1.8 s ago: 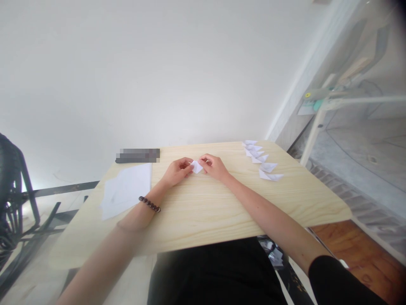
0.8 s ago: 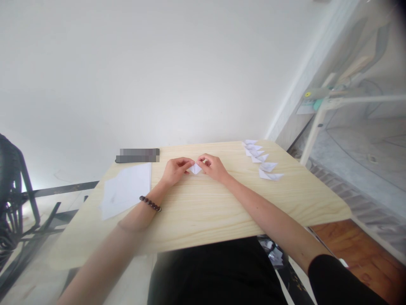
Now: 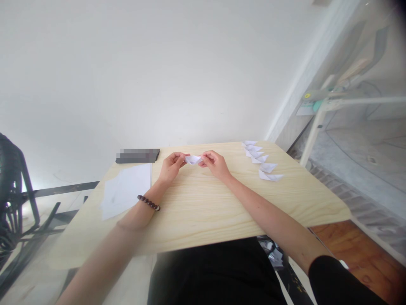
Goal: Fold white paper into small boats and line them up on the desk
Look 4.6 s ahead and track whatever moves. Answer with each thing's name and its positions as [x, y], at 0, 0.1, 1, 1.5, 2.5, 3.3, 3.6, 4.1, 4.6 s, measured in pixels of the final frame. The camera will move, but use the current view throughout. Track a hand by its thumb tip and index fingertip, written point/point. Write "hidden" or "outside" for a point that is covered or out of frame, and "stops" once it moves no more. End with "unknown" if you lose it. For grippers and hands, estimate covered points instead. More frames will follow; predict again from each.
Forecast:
folded white paper boat: [193, 160] [193, 161] [193, 163] [193, 164] [192, 169] [192, 170] [192, 167] stops
left hand: [184, 156]/[186, 158] [185, 158]/[187, 158] [191, 168]/[191, 166] [189, 168]/[190, 168] [190, 169]/[190, 169] [191, 168]/[190, 170] [190, 166]/[189, 166] [188, 167]/[185, 166] [191, 169]/[191, 167]
right hand: [204, 157]/[202, 157] [204, 158]/[202, 158] [203, 164]/[197, 164] [201, 166]/[199, 167] [197, 171]/[195, 173] [196, 171]/[194, 170] [198, 168]/[197, 168] [200, 165]/[200, 166] [198, 172]/[197, 166]

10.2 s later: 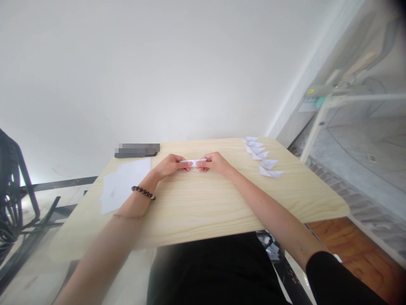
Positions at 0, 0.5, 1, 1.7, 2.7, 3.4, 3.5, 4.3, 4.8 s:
left hand: [191, 165]/[190, 169] [191, 161]/[193, 163] [195, 166]/[197, 158] stops
right hand: [198, 165]/[198, 166] [198, 159]/[198, 161] [200, 156]/[199, 162] [201, 158]/[197, 153] [199, 160]/[196, 156] stops

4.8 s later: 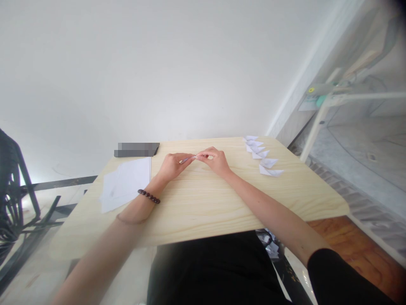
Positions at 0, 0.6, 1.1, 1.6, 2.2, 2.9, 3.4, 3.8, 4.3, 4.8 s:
right hand: [198, 158]/[197, 157] [197, 162]/[195, 161] [198, 160]/[196, 161] [197, 160]/[197, 160] [199, 159]/[198, 159] [201, 158]/[200, 158] [200, 159]/[201, 160] [199, 162]/[200, 162] [199, 166]/[200, 163] [197, 164]/[197, 165]

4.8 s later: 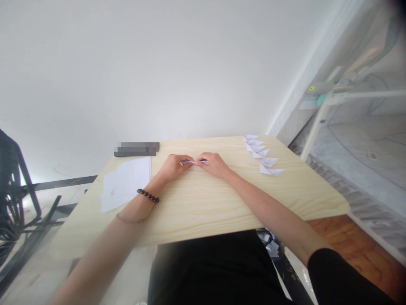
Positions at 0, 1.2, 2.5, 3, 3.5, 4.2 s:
left hand: [193, 164]/[194, 164] [186, 161]/[188, 158] [192, 163]/[193, 163] [190, 161]/[190, 160] [188, 162]/[189, 160] [191, 163]/[193, 162]

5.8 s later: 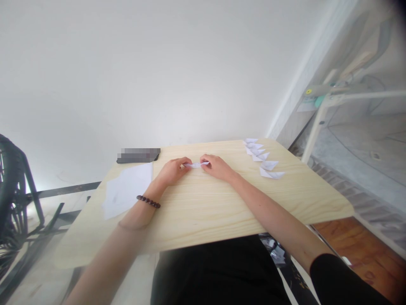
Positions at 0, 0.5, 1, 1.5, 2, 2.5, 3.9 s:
left hand: [190, 168]/[192, 165] [188, 167]/[191, 168] [187, 166]/[190, 167] [186, 163]/[188, 165] [191, 168]/[191, 168] [194, 169]/[193, 168] [197, 173]/[196, 168]

